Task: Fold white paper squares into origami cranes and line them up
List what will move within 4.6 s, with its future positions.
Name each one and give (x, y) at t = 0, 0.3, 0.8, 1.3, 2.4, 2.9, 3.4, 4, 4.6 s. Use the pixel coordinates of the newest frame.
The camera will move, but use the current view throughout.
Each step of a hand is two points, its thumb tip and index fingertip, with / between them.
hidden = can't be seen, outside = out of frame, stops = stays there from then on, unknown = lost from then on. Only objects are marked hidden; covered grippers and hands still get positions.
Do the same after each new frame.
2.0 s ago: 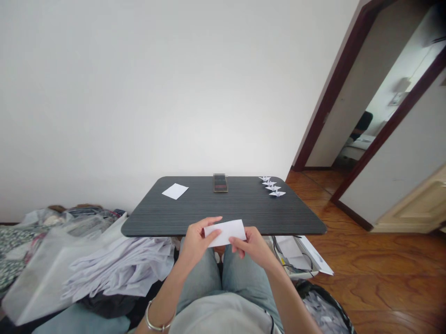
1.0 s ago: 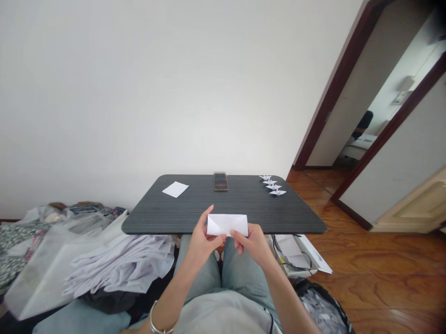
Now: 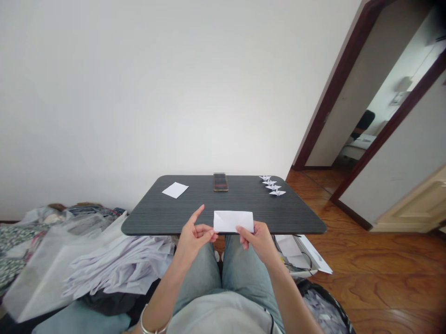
creased white paper square: (233, 222) (233, 221) (226, 224) (232, 220) (227, 222) (223, 220) (229, 219) stops
left hand: (217, 230)/(202, 207) (223, 232)/(213, 210) (228, 233)/(219, 212) (218, 228)/(208, 206) (226, 228)/(228, 229) (223, 226)/(222, 228) (212, 224)/(206, 238) (211, 224)/(208, 212) (217, 225)/(223, 224)
right hand: (236, 226)/(242, 241) (235, 226)/(241, 241) (229, 229)/(234, 240) (235, 225)/(241, 239) (228, 235)/(234, 241) (238, 228)/(243, 236) (249, 227)/(254, 238) stops

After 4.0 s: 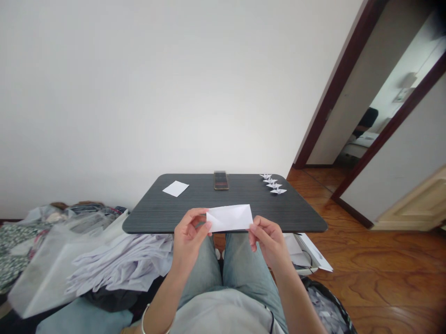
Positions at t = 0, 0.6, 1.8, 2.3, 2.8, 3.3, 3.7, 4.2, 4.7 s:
creased white paper square: (229, 218) (228, 217) (225, 231) (226, 231) (227, 228) (228, 218) (228, 220) (232, 225) (231, 220)
left hand: (211, 222)/(208, 211) (217, 223)/(223, 223) (216, 220)/(219, 232) (226, 231)/(226, 231) (222, 227)/(223, 224) (220, 223)/(219, 229) (217, 224)/(219, 224) (219, 230)/(220, 231) (220, 225)/(213, 231)
right hand: (250, 224)/(254, 237) (248, 223)/(252, 236) (232, 235)/(232, 235) (240, 227)/(240, 235) (244, 225)/(240, 231) (242, 223)/(239, 224) (240, 227)/(241, 226) (238, 233)/(239, 231) (239, 223)/(241, 231)

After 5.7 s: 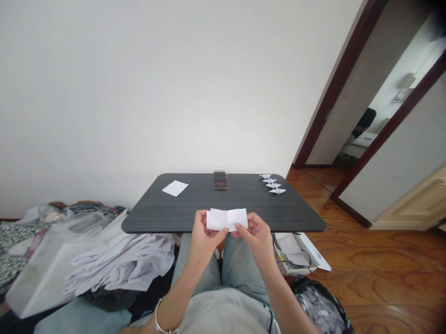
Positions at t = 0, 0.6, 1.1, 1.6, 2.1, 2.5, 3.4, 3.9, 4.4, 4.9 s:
left hand: (229, 228)/(211, 217) (228, 225)/(225, 220) (229, 227)/(223, 218) (229, 227)/(214, 207) (226, 222)/(222, 217) (225, 222)/(214, 216) (228, 225)/(223, 219) (218, 227)/(224, 230) (209, 224)/(205, 221) (215, 218)/(211, 225)
right hand: (235, 224)/(242, 225) (235, 225)/(236, 229) (234, 224)/(237, 230) (234, 224)/(244, 211) (234, 225)/(239, 210) (235, 222)/(232, 219) (238, 218)/(237, 222) (237, 223)/(235, 231) (240, 222)/(243, 231) (239, 224)/(242, 232)

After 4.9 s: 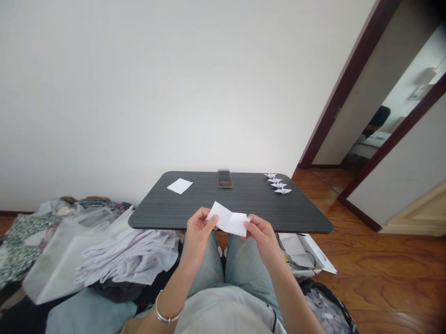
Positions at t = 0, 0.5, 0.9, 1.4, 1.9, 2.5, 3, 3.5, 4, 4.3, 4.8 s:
left hand: (219, 215)/(215, 222) (217, 214)/(214, 220) (219, 216)/(213, 227) (228, 220)/(216, 202) (226, 220)/(215, 210) (226, 220)/(224, 212) (228, 220)/(217, 218) (230, 222)/(213, 198) (230, 221)/(218, 209) stops
right hand: (243, 222)/(245, 229) (241, 222)/(243, 229) (244, 221)/(248, 230) (243, 224)/(249, 231) (244, 224)/(250, 231) (245, 222)/(249, 229) (245, 223)/(250, 229) (244, 223)/(250, 220) (241, 222)/(240, 227) (241, 222)/(241, 228) (238, 223)/(238, 231)

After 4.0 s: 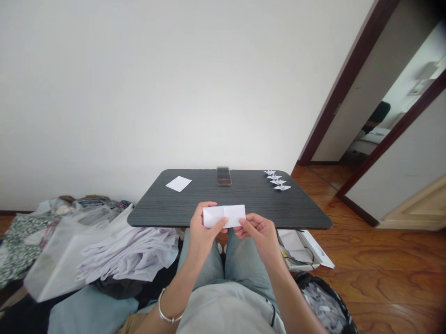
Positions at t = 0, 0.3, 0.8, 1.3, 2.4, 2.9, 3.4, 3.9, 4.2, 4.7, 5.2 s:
left hand: (229, 218)/(216, 206) (228, 216)/(216, 209) (227, 216)/(215, 209) (227, 217)/(216, 204) (227, 222)/(219, 205) (225, 220)/(216, 202) (227, 220)/(217, 203) (230, 225)/(221, 207) (227, 223)/(217, 207) (219, 221)/(211, 204) (232, 220)/(221, 201)
right hand: (239, 219)/(238, 224) (239, 219)/(239, 225) (236, 220)/(237, 228) (232, 224)/(231, 228) (228, 227)/(228, 231) (239, 224)/(243, 231) (242, 220)/(242, 225) (239, 219)/(238, 228) (240, 218)/(239, 227) (241, 217)/(241, 226) (235, 220)/(236, 229)

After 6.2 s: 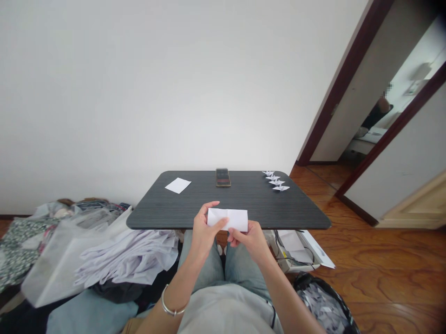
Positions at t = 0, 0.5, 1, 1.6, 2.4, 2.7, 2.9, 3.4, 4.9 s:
creased white paper square: (228, 220) (223, 217) (220, 216) (227, 221) (227, 220) (228, 221) (230, 219) (233, 217) (236, 215)
left hand: (229, 218)/(219, 204) (225, 216)/(214, 200) (222, 214)/(211, 200) (230, 228)/(219, 203) (231, 230)/(220, 206) (230, 230)/(220, 206) (226, 229)/(216, 204) (218, 226)/(209, 203) (209, 218)/(202, 202)
right hand: (227, 229)/(229, 234) (237, 227)/(241, 233) (242, 221)/(242, 228) (239, 218)/(242, 228) (239, 218)/(242, 228) (239, 218)/(242, 228) (242, 217)/(244, 227) (244, 215)/(246, 225) (246, 214)/(247, 223)

